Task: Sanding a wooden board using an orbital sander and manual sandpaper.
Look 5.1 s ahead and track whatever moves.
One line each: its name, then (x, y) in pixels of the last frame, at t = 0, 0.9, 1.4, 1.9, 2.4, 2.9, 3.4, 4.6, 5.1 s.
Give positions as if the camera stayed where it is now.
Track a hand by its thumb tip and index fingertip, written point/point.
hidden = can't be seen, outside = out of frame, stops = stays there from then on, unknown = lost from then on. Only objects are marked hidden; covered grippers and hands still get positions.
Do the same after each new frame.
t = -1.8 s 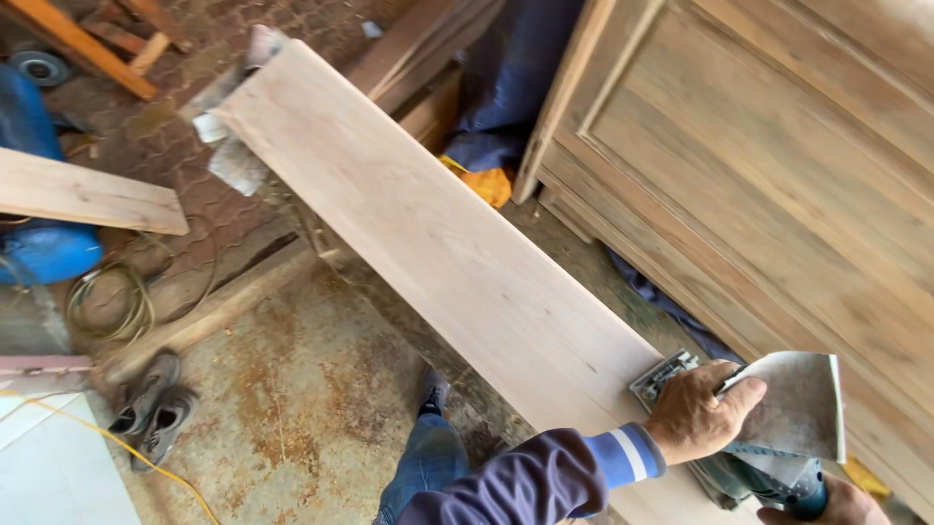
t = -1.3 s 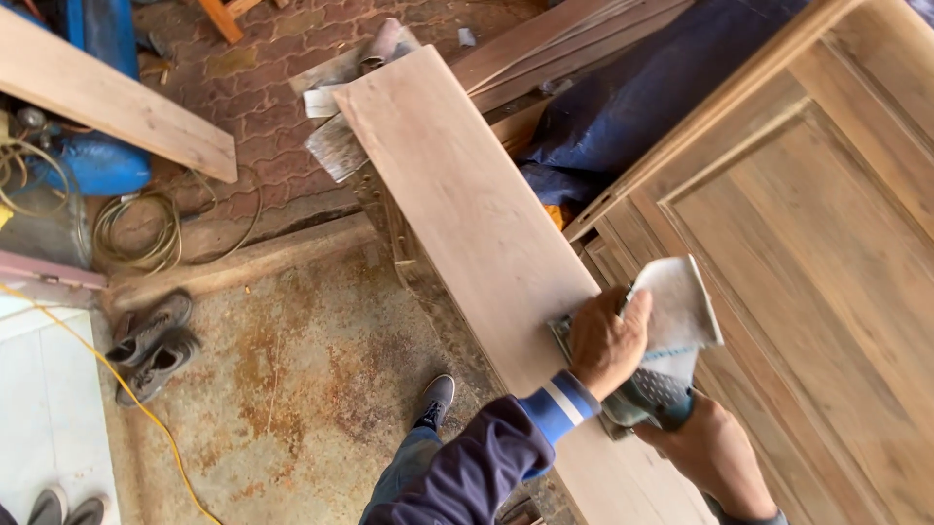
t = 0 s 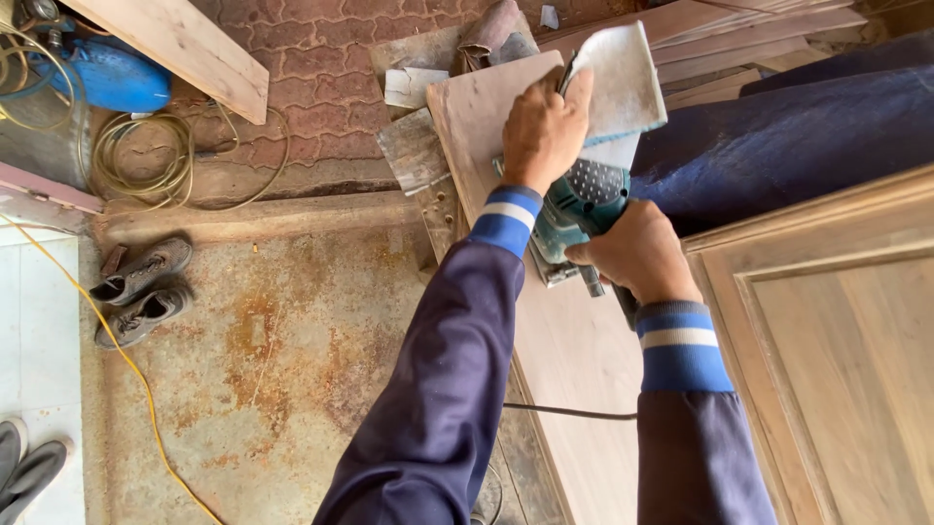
teal orbital sander: (576, 204) outside outside outside (711, 522) (581, 226) (532, 75) outside (694, 433)
folded sandpaper with blue edge: (619, 83) outside outside outside (798, 470) (629, 124) outside outside (797, 393)
pale grey folded sandpaper: (613, 150) outside outside outside outside (612, 185) (551, 33) hidden (747, 433)
left hand: (583, 71)/(578, 94) outside outside outside (760, 450)/(737, 451) (598, 114)/(587, 143) outside outside (750, 370)/(740, 363)
right hand: (573, 256)/(599, 255) outside unknown

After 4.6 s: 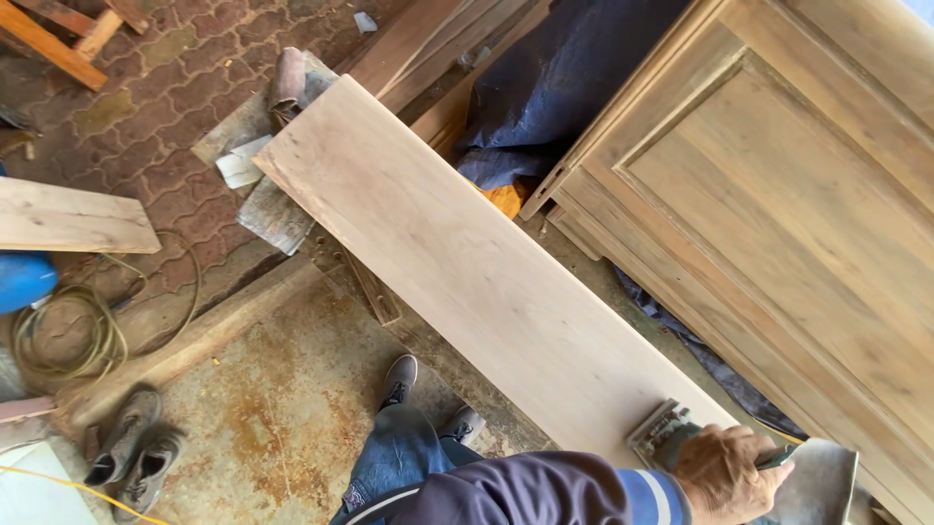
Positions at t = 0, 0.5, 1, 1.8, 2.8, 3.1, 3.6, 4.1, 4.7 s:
teal orbital sander: (686, 452) (580, 339) (399, 167) (413, 156) (774, 457) outside stops
folded sandpaper with blue edge: (816, 484) (620, 285) (428, 110) (347, 60) (580, 374) (600, 400) (638, 393) (591, 351) (588, 367)
pale grey folded sandpaper: hidden (600, 336) (414, 161) (376, 125) (576, 417) (548, 368) (502, 287) (428, 248) (433, 251)
left hand: (782, 474)/(770, 466) (587, 282)/(577, 282) (407, 107)/(397, 113) (343, 58)/(345, 51) (568, 360)/(565, 357) (594, 388)/(592, 383) (491, 302)/(502, 291) (412, 265)/(447, 246) (420, 276)/(464, 261)

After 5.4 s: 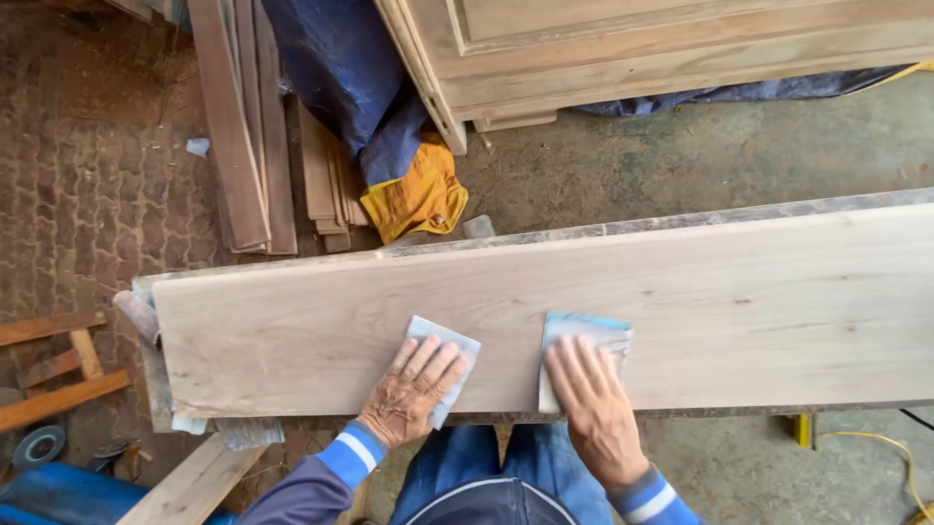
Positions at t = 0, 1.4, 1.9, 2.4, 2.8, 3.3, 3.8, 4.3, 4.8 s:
folded sandpaper with blue edge: (585, 357) (603, 304) outside (858, 356) (864, 370) (707, 371) (613, 389) (747, 389) (774, 323)
pale grey folded sandpaper: (438, 369) (446, 336) (727, 334) (445, 329) (444, 330) (443, 330) (443, 328) (444, 331) (455, 327)
left hand: (446, 397)/(463, 359) (466, 342)/(473, 338) (687, 361)/(760, 328) (445, 358)/(466, 338) stops
right hand: (617, 374)/(593, 335) (621, 316)/(617, 282) (861, 327)/(874, 292) (801, 359)/(793, 367) (766, 376)/(781, 357) (704, 380)/(714, 366) (615, 398)/(624, 375) (742, 399)/(755, 380) (753, 338)/(746, 341)

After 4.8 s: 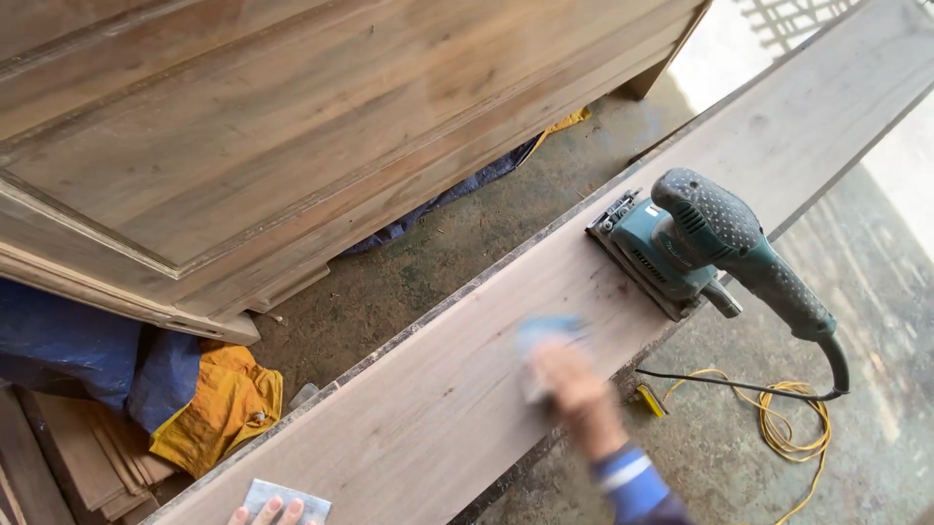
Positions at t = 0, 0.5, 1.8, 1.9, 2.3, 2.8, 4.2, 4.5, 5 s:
folded sandpaper with blue edge: (549, 351) (550, 261) (641, 281) (591, 337) (640, 322) (590, 346) (479, 360) (633, 290) (497, 441)
pale grey folded sandpaper: (287, 514) (297, 502) (568, 372) (482, 436) (362, 477) (355, 478) (349, 479) (485, 361) (398, 486)
right hand: (542, 372)/(539, 377) (517, 304)/(506, 289) (636, 313)/(622, 289) (576, 369)/(572, 342) (607, 363)/(601, 335) (564, 378)/(565, 358) (485, 377)/(475, 369) (630, 309)/(618, 288) (500, 450)/(494, 428)

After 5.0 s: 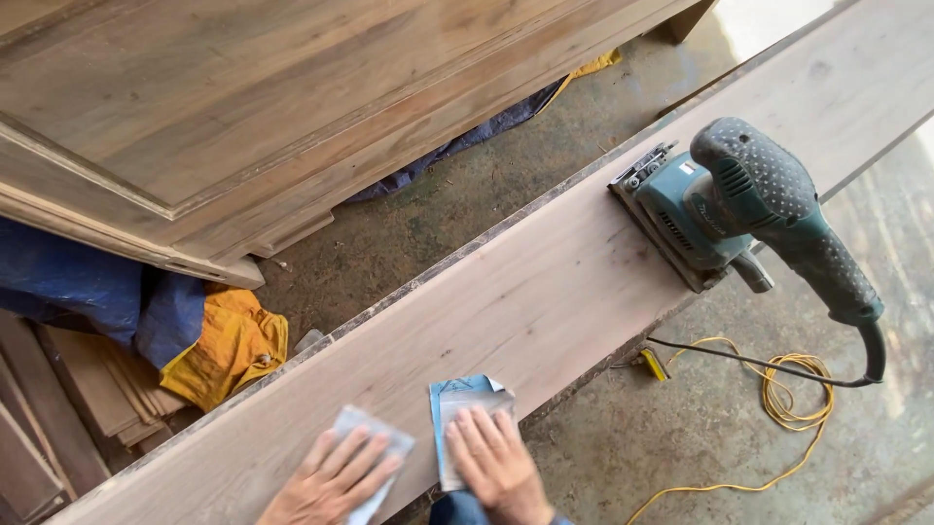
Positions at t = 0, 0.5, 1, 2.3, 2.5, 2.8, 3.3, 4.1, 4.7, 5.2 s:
folded sandpaper with blue edge: (470, 423) (415, 452) (222, 477) (459, 323) (295, 490) (581, 324) outside (449, 458) outside (379, 466)
pale grey folded sandpaper: (366, 461) (334, 477) outside outside outside (372, 410) (239, 502) (210, 514) stops
left hand: (380, 496)/(401, 449) (330, 521)/(348, 473) outside outside outside (386, 438)/(399, 392) outside/(274, 483) outside/(239, 497) outside/(236, 495) outside/(241, 493)
right hand: (473, 431)/(467, 411) (423, 467)/(408, 440) (249, 488)/(218, 466) (413, 357)/(414, 341) (327, 474)/(307, 459) (569, 344)/(558, 325) outside/(345, 515) (417, 470)/(426, 456) outside (396, 468)/(385, 451)

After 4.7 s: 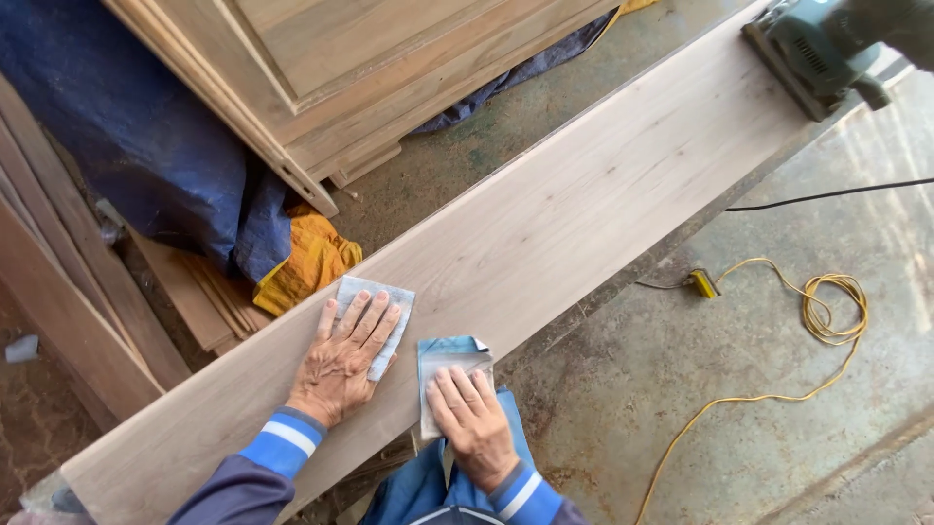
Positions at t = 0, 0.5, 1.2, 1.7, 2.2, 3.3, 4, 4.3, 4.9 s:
folded sandpaper with blue edge: (454, 379) (511, 297) (696, 133) (679, 60) (660, 36) (628, 114) (539, 189) (325, 339) (329, 348)
pale grey folded sandpaper: (371, 325) (380, 317) (517, 262) (527, 262) (527, 254) (377, 331) (274, 468) stops
left hand: (391, 357)/(395, 311) (405, 348)/(407, 299) (521, 293)/(539, 245) (536, 291)/(547, 245) (535, 284)/(547, 237) (428, 327)/(383, 306) (312, 425)/(254, 441) (316, 429)/(258, 445) (313, 433)/(256, 448)
right hand: (457, 393)/(447, 369) (525, 300)/(517, 281) (691, 158)/(676, 137) (650, 99)/(640, 82) (637, 75)/(630, 54) (640, 149)/(607, 126) (547, 222)/(515, 219) (358, 354)/(316, 366) (366, 344)/(320, 361)

